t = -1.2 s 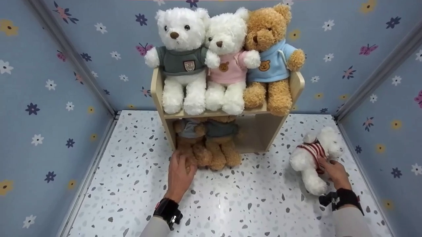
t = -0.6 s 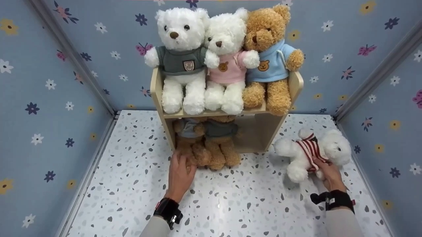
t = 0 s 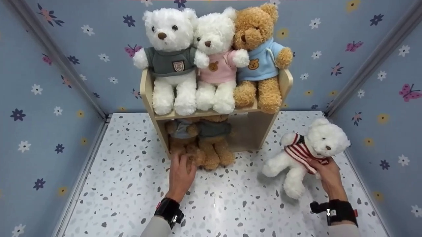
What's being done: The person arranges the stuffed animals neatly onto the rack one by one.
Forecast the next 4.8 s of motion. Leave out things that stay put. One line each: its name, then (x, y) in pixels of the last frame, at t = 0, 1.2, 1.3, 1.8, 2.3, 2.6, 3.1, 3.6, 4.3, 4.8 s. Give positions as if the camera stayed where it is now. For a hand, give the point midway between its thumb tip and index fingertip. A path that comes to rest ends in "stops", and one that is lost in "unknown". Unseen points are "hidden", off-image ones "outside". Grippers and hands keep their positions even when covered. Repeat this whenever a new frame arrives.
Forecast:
white teddy bear in red-striped sweater: (303, 155) (262, 172) (259, 172) (252, 167) (243, 155) (244, 148) (245, 139) (243, 135) (242, 133) (241, 132)
left hand: (188, 156) (238, 154) (241, 155) (237, 155) (227, 145) (228, 139) (226, 130) (227, 127) (225, 127) (234, 156)
right hand: (308, 151) (265, 159) (263, 159) (259, 156) (254, 162) (251, 158) (254, 145) (251, 140) stops

